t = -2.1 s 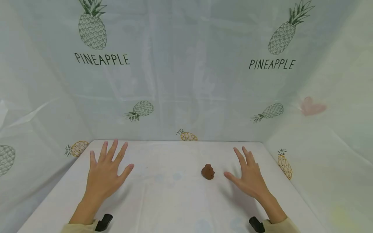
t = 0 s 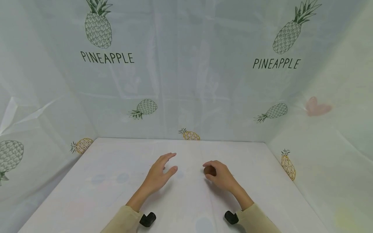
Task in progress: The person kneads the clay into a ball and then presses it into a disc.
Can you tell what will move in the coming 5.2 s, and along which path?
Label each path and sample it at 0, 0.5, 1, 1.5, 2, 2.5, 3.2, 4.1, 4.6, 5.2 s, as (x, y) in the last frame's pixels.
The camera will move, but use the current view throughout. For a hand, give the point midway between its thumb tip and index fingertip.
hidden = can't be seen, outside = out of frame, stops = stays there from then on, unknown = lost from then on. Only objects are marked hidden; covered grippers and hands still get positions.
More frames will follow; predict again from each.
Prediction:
brown lump of clay: (210, 171) (211, 168) (206, 159) (197, 153) (183, 149) (179, 150) (179, 152) (191, 157) (191, 159) (186, 159)
left hand: (177, 162) (182, 159) (179, 143) (176, 133) (172, 126) (165, 124) (165, 125) (179, 132) (174, 132) (167, 130)
right hand: (206, 174) (208, 172) (204, 159) (196, 151) (185, 147) (180, 149) (182, 150) (197, 135) (212, 131) (206, 134)

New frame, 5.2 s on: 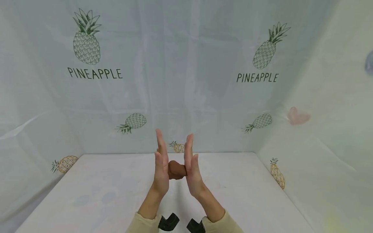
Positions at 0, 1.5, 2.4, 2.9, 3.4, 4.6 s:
brown lump of clay: (177, 170) (185, 174) (186, 174) (186, 173) (173, 174) (183, 172)
left hand: (157, 143) (170, 147) (171, 148) (171, 148) (155, 143) (169, 145)
right hand: (195, 144) (203, 142) (207, 142) (201, 142) (192, 146) (202, 142)

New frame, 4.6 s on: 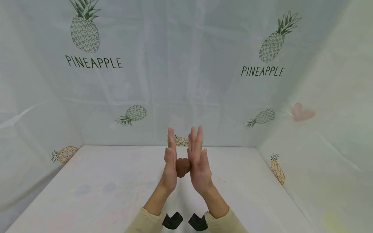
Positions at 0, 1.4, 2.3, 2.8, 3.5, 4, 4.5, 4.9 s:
brown lump of clay: (183, 167) (191, 168) (177, 171) (189, 170) (179, 175) (180, 175) (174, 177) (164, 177)
left hand: (169, 140) (178, 143) (160, 138) (175, 144) (166, 144) (167, 148) (159, 146) (142, 137)
right hand: (204, 137) (210, 136) (189, 142) (208, 134) (193, 145) (199, 140) (183, 144) (173, 152)

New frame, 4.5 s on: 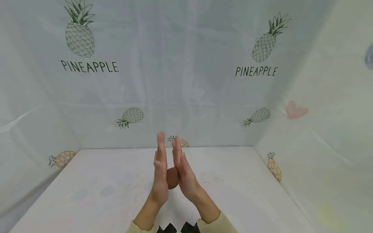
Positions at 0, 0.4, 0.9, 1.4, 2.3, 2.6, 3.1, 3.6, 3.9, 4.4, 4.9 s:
brown lump of clay: (173, 178) (162, 178) (169, 176) (180, 178) (170, 177) (172, 177) (184, 175) (187, 175) (175, 177) (165, 179) (173, 177)
left hand: (157, 148) (139, 139) (154, 144) (167, 150) (154, 144) (159, 145) (173, 152) (177, 154) (162, 149) (149, 143) (162, 146)
right hand: (180, 144) (170, 153) (179, 150) (193, 142) (179, 148) (184, 146) (200, 138) (201, 137) (184, 144) (174, 150) (184, 145)

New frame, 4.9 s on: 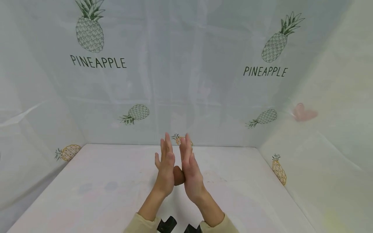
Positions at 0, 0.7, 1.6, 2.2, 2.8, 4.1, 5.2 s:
brown lump of clay: (178, 175) (190, 177) (173, 178) (190, 176) (173, 177) (193, 174) (168, 177)
left hand: (169, 145) (181, 152) (155, 141) (177, 150) (158, 143) (183, 152) (150, 140)
right hand: (190, 144) (206, 137) (186, 146) (207, 137) (181, 146) (213, 136) (180, 149)

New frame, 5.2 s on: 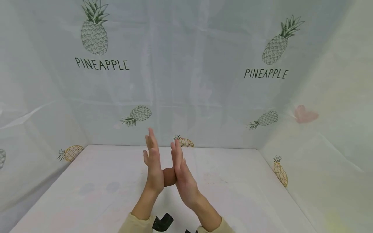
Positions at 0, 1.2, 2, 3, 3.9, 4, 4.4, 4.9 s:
brown lump of clay: (169, 177) (191, 176) (174, 177) (184, 175) (175, 177) (171, 178) (162, 177) (176, 175)
left hand: (151, 140) (183, 154) (159, 144) (174, 148) (161, 144) (155, 142) (140, 139) (165, 145)
right hand: (180, 149) (203, 138) (181, 148) (197, 142) (182, 147) (179, 150) (171, 155) (189, 146)

